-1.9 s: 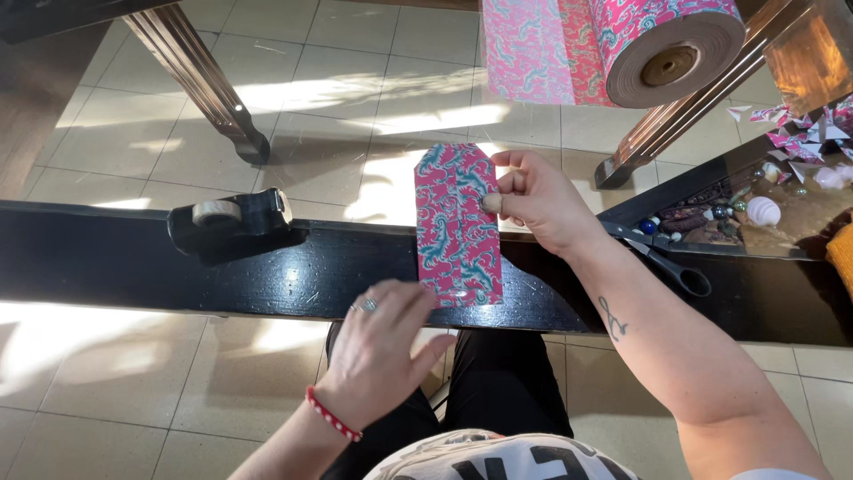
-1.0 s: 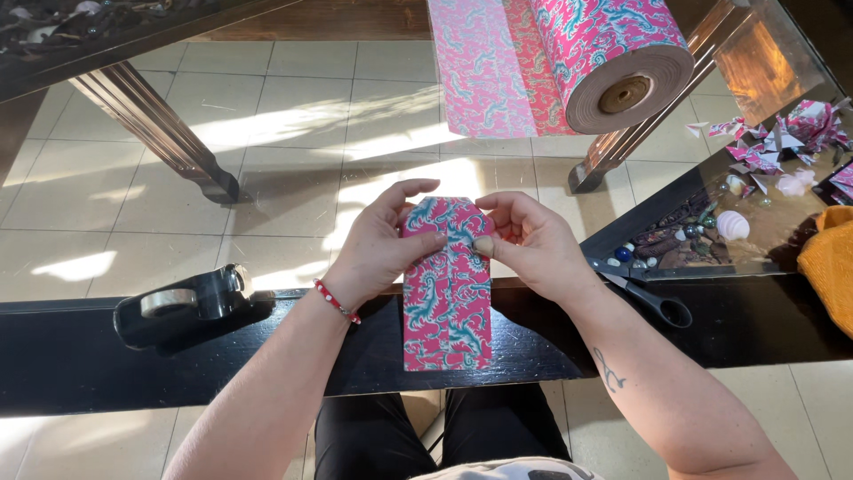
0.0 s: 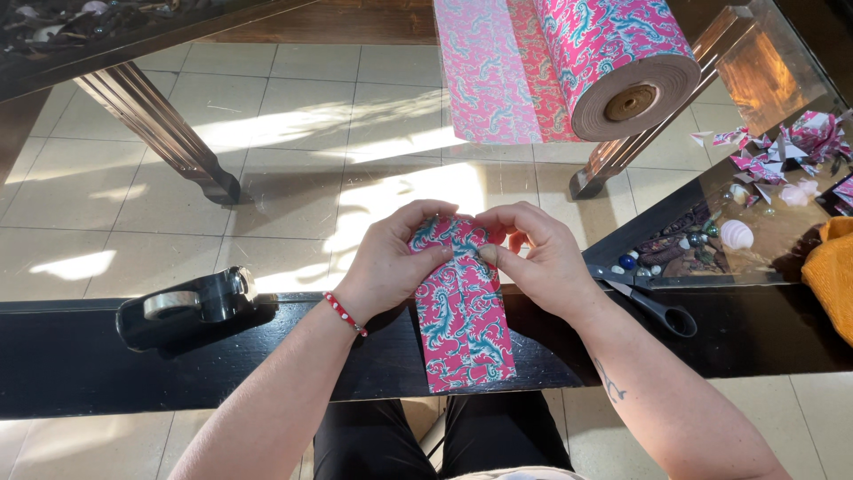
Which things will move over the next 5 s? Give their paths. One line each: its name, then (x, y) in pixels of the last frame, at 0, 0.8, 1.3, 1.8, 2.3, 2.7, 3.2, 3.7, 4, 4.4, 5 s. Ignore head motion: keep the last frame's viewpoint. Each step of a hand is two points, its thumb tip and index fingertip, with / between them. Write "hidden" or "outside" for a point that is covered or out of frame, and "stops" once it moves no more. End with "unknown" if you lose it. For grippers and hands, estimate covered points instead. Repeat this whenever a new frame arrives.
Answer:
pink patterned paper envelope: (461, 304) (472, 304) (472, 298) (467, 301) (484, 306) (465, 304) (446, 313) (434, 324) (433, 322) (439, 315) (443, 310)
black-handled scissors: (640, 300) (640, 300) (640, 300) (640, 300) (640, 300) (640, 300) (630, 281) (634, 270) (633, 268) (636, 272) (609, 248)
left hand: (450, 248)/(455, 208) (458, 255)/(447, 211) (469, 260)/(457, 207) (456, 251)/(453, 223) (478, 272)/(475, 249) (460, 265)/(459, 243) (452, 259)/(443, 253) (453, 267)/(449, 257) (453, 259)/(450, 256) (451, 254)/(447, 249) (452, 250)/(444, 247)
right hand: (474, 251)/(479, 219) (488, 236)/(494, 231) (490, 234)/(498, 230) (488, 238)/(497, 231) (484, 244)/(492, 235) (559, 259)/(566, 229) (650, 309)/(663, 291) (640, 305)/(655, 270) (652, 290)/(653, 271) (657, 288)/(649, 281) (632, 279)/(609, 245)

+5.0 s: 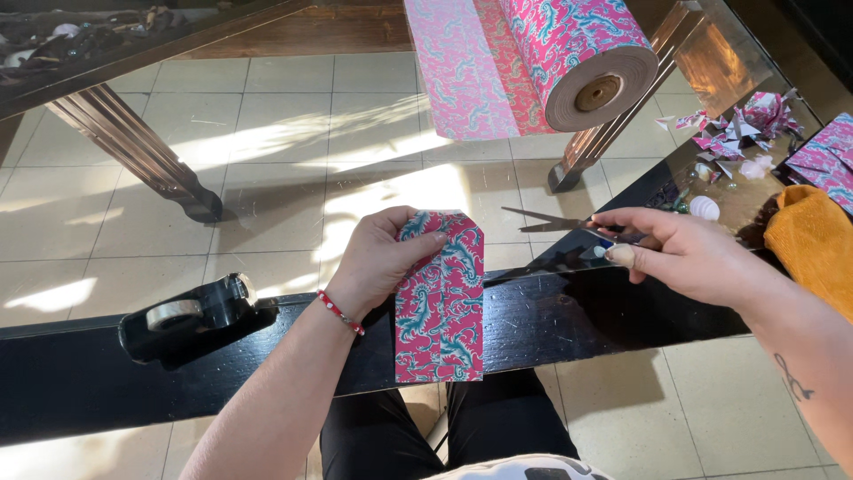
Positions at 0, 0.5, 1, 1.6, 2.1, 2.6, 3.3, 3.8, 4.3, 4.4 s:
black-handled scissors: (590, 227) (555, 227) (539, 235) (534, 234) (534, 234) (534, 234) (530, 235) (525, 237) (516, 236) (515, 237)
left hand: (444, 239)/(436, 237) (446, 242)/(444, 238) (450, 242)/(446, 241) (451, 240)/(441, 240) (442, 224)/(447, 239) (457, 254)/(450, 235) stops
right hand: (613, 254)/(590, 225) (585, 250)/(566, 223) (572, 259)/(555, 229) (565, 258)/(550, 230) (566, 258)/(550, 239) (569, 257)/(556, 238) (570, 258)/(554, 240) (558, 261)/(543, 243) (550, 260)/(534, 243) (548, 260)/(532, 246)

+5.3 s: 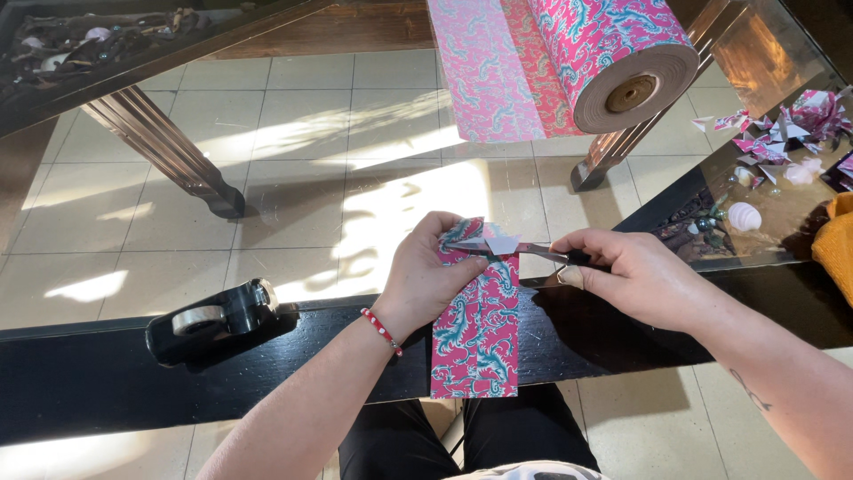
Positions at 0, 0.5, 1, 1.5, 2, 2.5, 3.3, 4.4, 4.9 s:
pink patterned paper envelope: (476, 309) (482, 317) (481, 313) (491, 295) (489, 290) (490, 291) (488, 295) (470, 305) (464, 312)
black-handled scissors: (530, 248) (533, 254) (532, 251) (540, 240) (540, 234) (542, 234) (547, 233) (544, 242) (527, 271)
pink patterned paper scrap: hidden hidden hidden hidden hidden (434, 204) (447, 203) (435, 202) (449, 217)
white-backed paper scrap: hidden hidden hidden hidden hidden (519, 227) (522, 229) (519, 241) (500, 271)
left hand: (482, 260)/(472, 234) (483, 265)/(472, 224) (482, 262)/(463, 215) (479, 245)/(487, 241) (476, 245)/(487, 243) (475, 244)/(484, 247) (481, 250)/(486, 224) (440, 215)/(459, 218) (446, 227)/(449, 222)
right hand: (564, 275)/(551, 256) (563, 279)/(550, 258) (559, 277)/(546, 255) (568, 272)/(559, 241) (564, 265)/(561, 228) (568, 263)/(562, 230) (579, 263)/(565, 231) (571, 273)/(561, 237) (555, 290)/(541, 262)

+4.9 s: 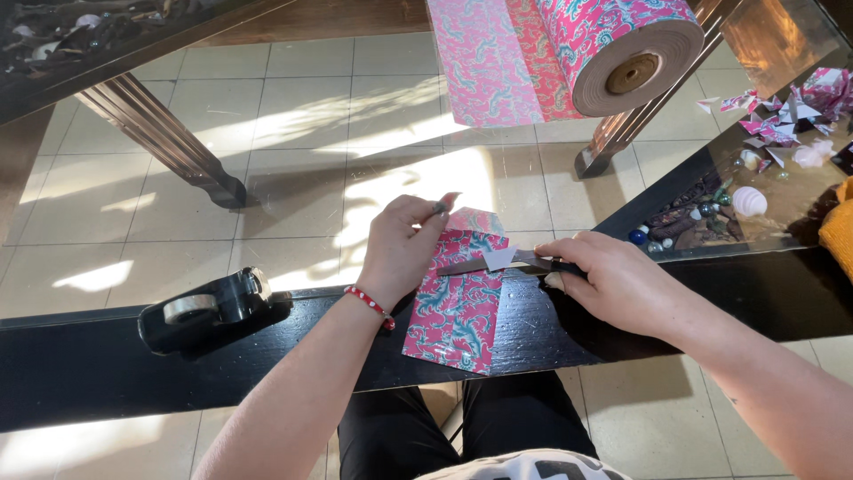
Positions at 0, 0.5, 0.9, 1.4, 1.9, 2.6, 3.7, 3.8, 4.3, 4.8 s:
pink patterned paper envelope: (458, 293) (458, 293) (458, 293) (458, 293) (458, 293) (458, 293) (436, 299) (438, 297) (449, 301) (469, 325)
black-handled scissors: (525, 259) (519, 263) (519, 264) (528, 268) (628, 227) (641, 240) (641, 240) (641, 240) (639, 217) (648, 231)
pink patterned paper scrap: (445, 204) (427, 197) (460, 222) (501, 255) (477, 229) (582, 302) hidden hidden hidden hidden
left hand: (442, 215)/(446, 210) (430, 200)/(436, 196) (470, 256)/(484, 249) (500, 260)/(497, 264) (472, 247)/(485, 251) (571, 300)/(578, 320) (467, 392)/(447, 327) (481, 405)/(459, 327) (493, 386)/(477, 332) (505, 434)/(460, 354)
right hand: (554, 278)/(540, 249) (547, 279)/(536, 257) (559, 281)/(542, 255) (557, 286)/(536, 256) (644, 253)/(642, 226) (597, 308)/(589, 297) outside (790, 145)/(805, 107) (633, 249)/(633, 219) (515, 401)/(498, 357)

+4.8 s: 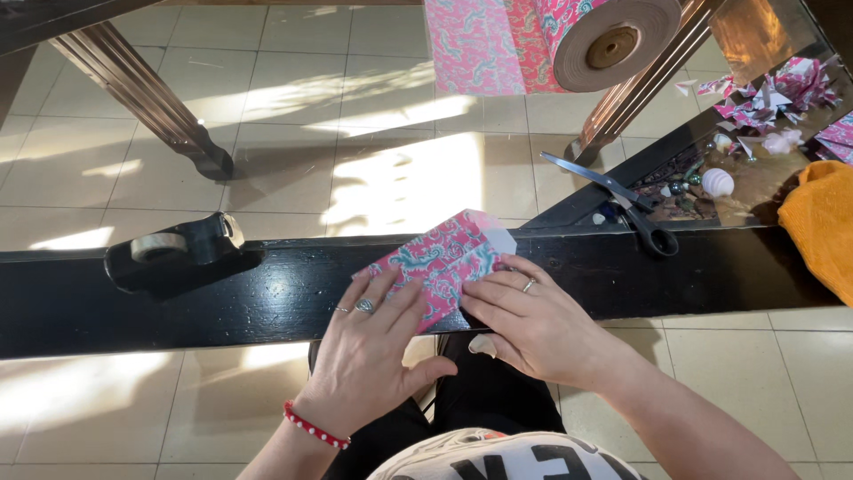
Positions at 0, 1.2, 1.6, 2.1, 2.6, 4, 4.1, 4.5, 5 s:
pink patterned paper envelope: (435, 271) (412, 273) (414, 268) (422, 266) stops
left hand: (460, 368)/(424, 298) (434, 357)/(417, 325) (425, 341)/(421, 330) (415, 338)/(409, 320) (418, 323)/(408, 318) (430, 367)/(424, 310) stops
right hand: (473, 342)/(461, 303) (455, 340)/(447, 329) (450, 339)/(446, 327) (452, 336)/(450, 330) (460, 317)/(458, 313) (468, 309)/(465, 301) (476, 308)/(471, 300) (465, 309)/(480, 315) (462, 352)/(441, 335)

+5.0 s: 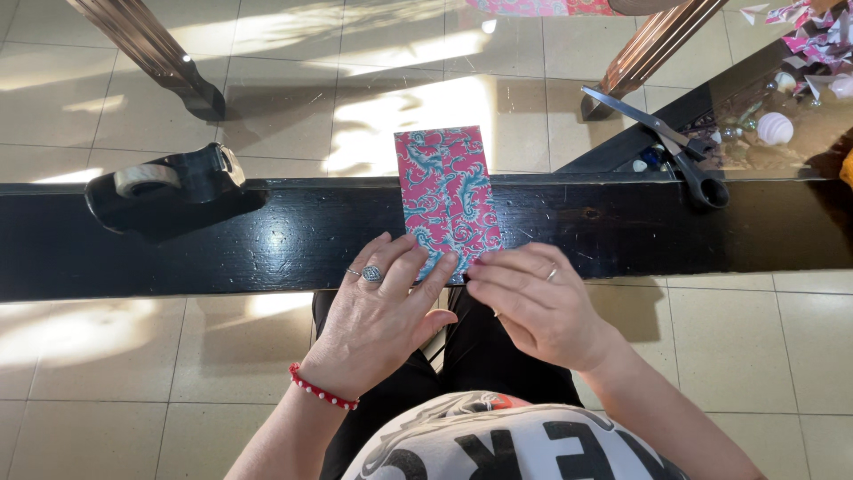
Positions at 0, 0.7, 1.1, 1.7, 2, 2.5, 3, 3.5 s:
left hand: (456, 315)/(451, 257) (445, 323)/(447, 276) (447, 320)/(442, 277) (451, 316)/(438, 275) (448, 312)/(436, 278) (445, 315)/(422, 287) (458, 338)/(454, 271) (438, 321)/(421, 288)
right hand: (491, 304)/(468, 286) (460, 300)/(451, 280) (457, 299)/(451, 279) (461, 300)/(457, 279) (491, 292)/(490, 274) (493, 288)/(504, 275) (477, 299)/(473, 276) (508, 294)/(511, 267)

